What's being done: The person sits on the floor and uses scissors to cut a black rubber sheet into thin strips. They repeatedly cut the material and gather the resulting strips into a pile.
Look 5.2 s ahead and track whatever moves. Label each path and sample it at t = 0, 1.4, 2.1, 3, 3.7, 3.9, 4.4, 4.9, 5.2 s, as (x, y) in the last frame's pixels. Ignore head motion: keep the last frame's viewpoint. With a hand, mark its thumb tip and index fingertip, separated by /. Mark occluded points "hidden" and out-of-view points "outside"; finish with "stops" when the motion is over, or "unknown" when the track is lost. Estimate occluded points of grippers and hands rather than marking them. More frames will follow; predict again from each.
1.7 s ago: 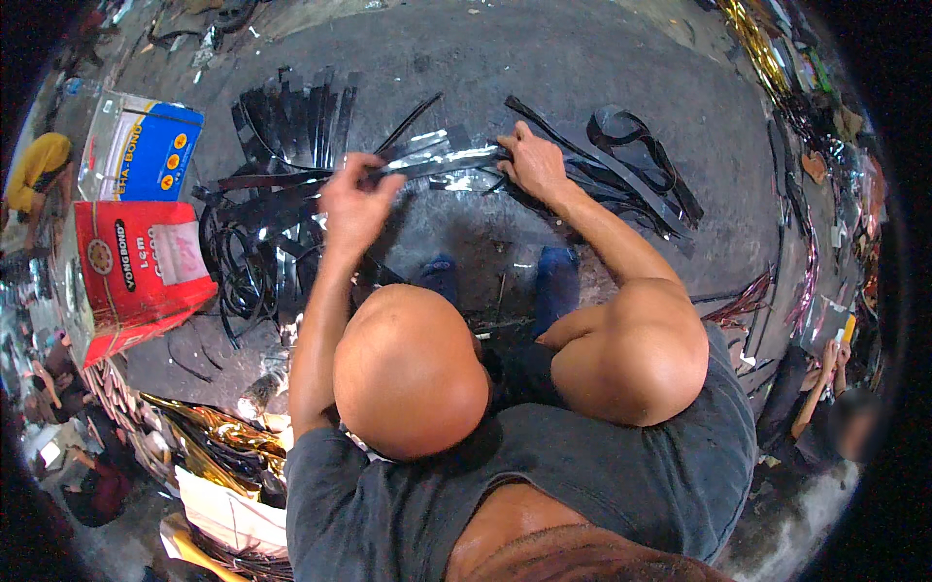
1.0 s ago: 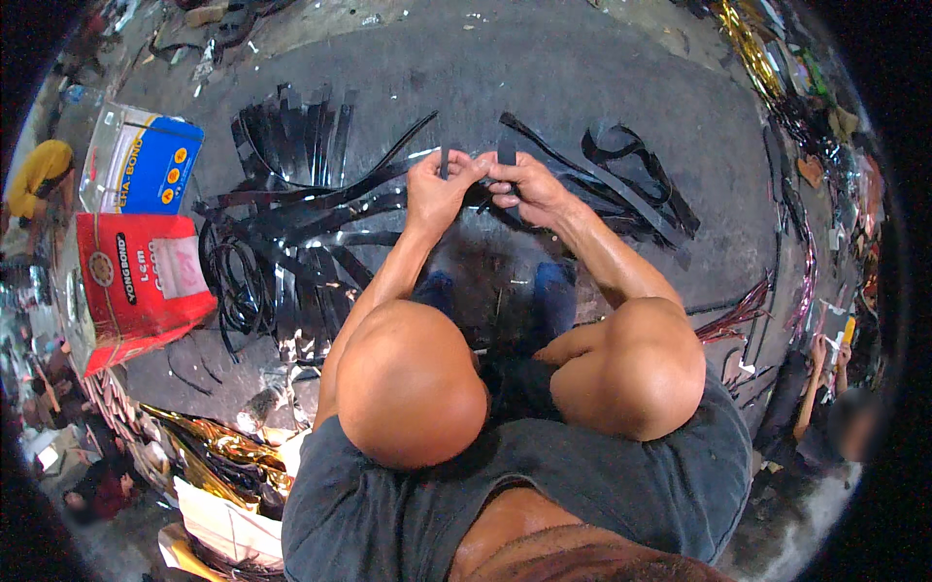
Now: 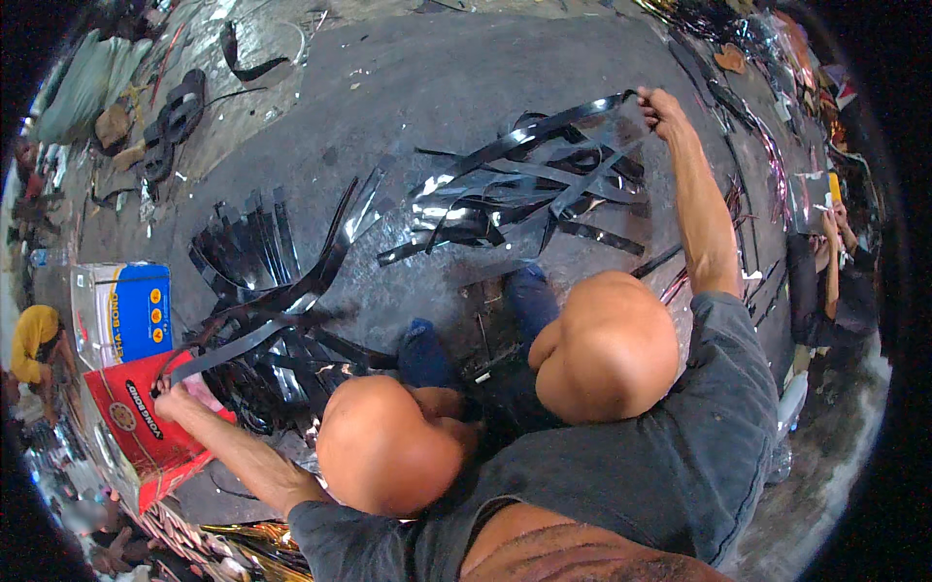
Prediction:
bunch of glossy black strips: (248, 338) (358, 261) (359, 261) (353, 261) (349, 266) (356, 263) (254, 290) (292, 220) hidden
bunch of thin black film strips: (561, 124) (446, 224) (448, 228) (448, 229) (437, 232) (446, 232) (588, 165) (455, 103) (365, 102)
left hand: (141, 406)/(142, 401) (386, 181)/(400, 195) (372, 185)/(389, 187) (384, 179)/(394, 187) (383, 185)/(396, 189) (393, 183)/(397, 191) (163, 335)/(168, 317) (229, 126)/(259, 115) (90, 99)/(110, 75)
right hand: (619, 78)/(622, 91) (406, 160)/(411, 185) (412, 153)/(416, 169) (414, 158)/(408, 176) (409, 169)/(406, 180) (416, 166)/(411, 181) (666, 113)/(651, 106) (421, 115)/(403, 53) outside

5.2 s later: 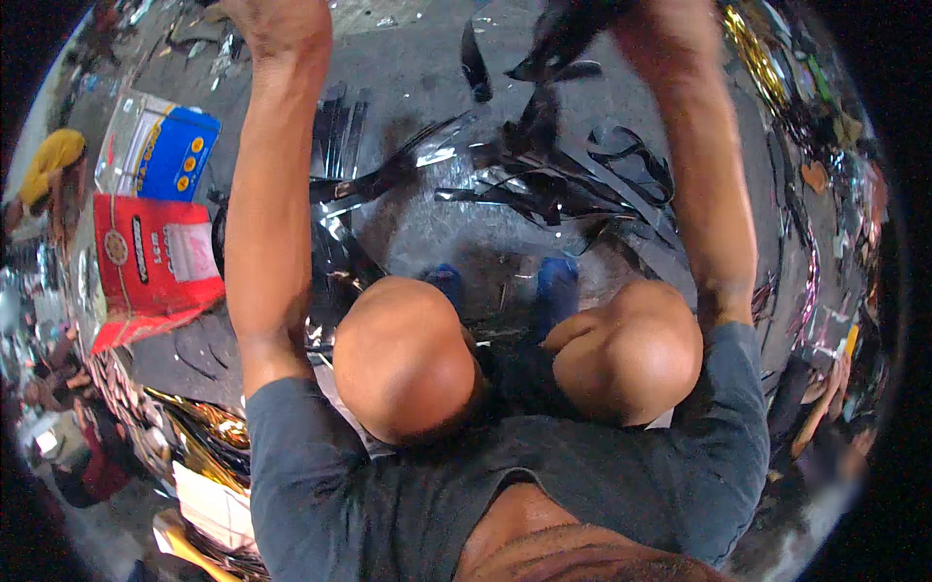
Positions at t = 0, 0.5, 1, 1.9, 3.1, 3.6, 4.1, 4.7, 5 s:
bunch of thin black film strips: (561, 44) (628, 215) hidden hidden hidden hidden hidden hidden hidden
bunch of glossy black strips: hidden hidden (414, 158) (293, 197) (495, 155) (504, 136) (522, 176) (276, 244) (348, 191)
bunch of thin black film strips: hidden hidden hidden (682, 163) (559, 183) (562, 185) (569, 202) (672, 236) (569, 176)
left hand: outside (430, 139)/(428, 127) (519, 148)/(522, 136) (189, 196)/(197, 185) (513, 108)/(525, 109) (541, 127)/(522, 145) (526, 164)/(529, 164) (205, 235)/(211, 230) (408, 150)/(392, 141)
right hand: outside (688, 220)/(679, 219) (559, 131)/(551, 136) (755, 186)/(752, 190) (529, 113)/(533, 106) (546, 114)/(535, 130) (548, 143)/(543, 165) (761, 212)/(750, 203) (528, 121)/(524, 101)

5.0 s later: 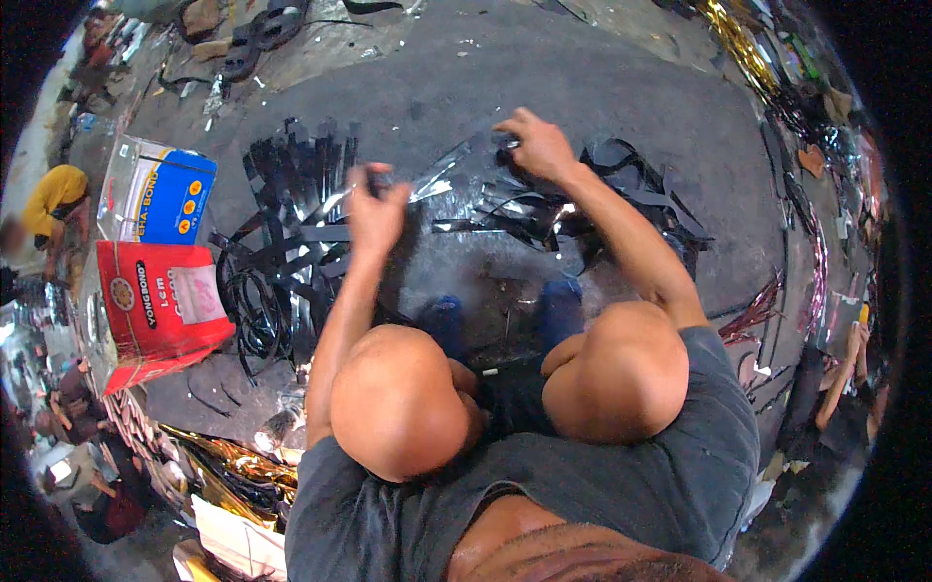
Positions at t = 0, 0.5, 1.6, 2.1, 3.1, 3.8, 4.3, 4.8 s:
bunch of glossy black strips: (342, 233) (383, 232) (380, 254) (261, 362) (406, 253) (407, 262) (351, 257) (385, 242)
bunch of thin black film strips: (561, 196) (532, 191) (530, 219) (641, 207) (543, 239) (531, 233) (609, 200) (570, 195)
left hand: (398, 187)/(381, 180) (463, 185)/(453, 190) (409, 207)/(422, 218) (195, 339)/(205, 326) (490, 218)/(476, 222) (493, 196)/(492, 208) (275, 228)/(280, 236) (377, 162)/(384, 163)
right hand: (514, 145)/(508, 125) (486, 158)/(477, 142) (528, 168)/(512, 174) (654, 134)/(655, 130) (488, 204)/(487, 216) (502, 186)/(504, 198) (669, 170)/(652, 159) (529, 179)/(557, 121)

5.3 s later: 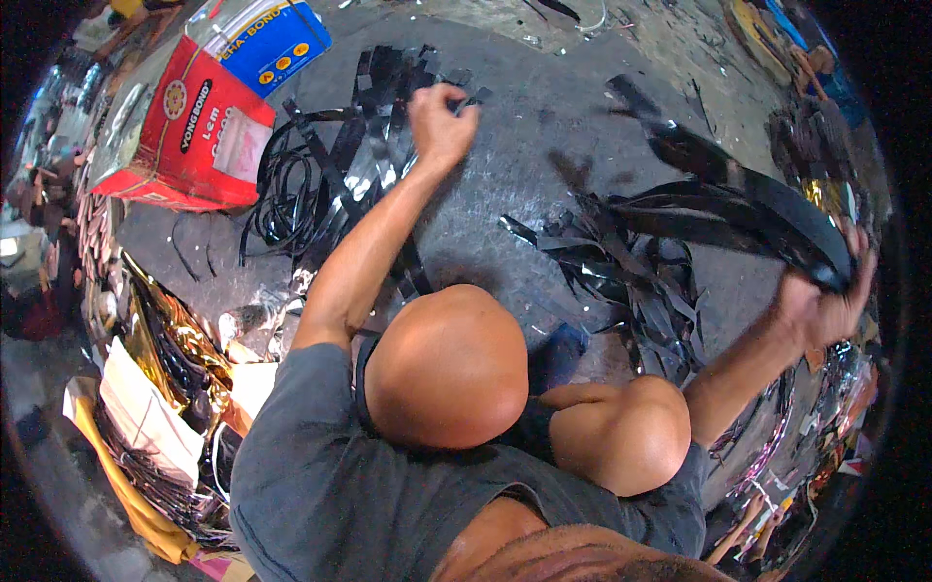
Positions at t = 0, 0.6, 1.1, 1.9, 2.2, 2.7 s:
bunch of glossy black strips: (400, 160) (443, 151) hidden hidden hidden hidden
bunch of thin black film strips: (743, 196) (635, 251) hidden hidden hidden hidden
long black strip: hidden (406, 152) (496, 131) (535, 230) (551, 215) (339, 222)
left hand: (475, 104)/(461, 96) (417, 132)/(405, 121) (503, 153)/(506, 157) (586, 222)/(571, 238) (410, 154)/(430, 153) (325, 126)/(313, 134)
right hand: (860, 266)/(855, 235) (673, 296)/(683, 293) (601, 187)/(605, 179) (599, 215)/(584, 220) (697, 274)/(687, 263) (658, 222)/(674, 215)

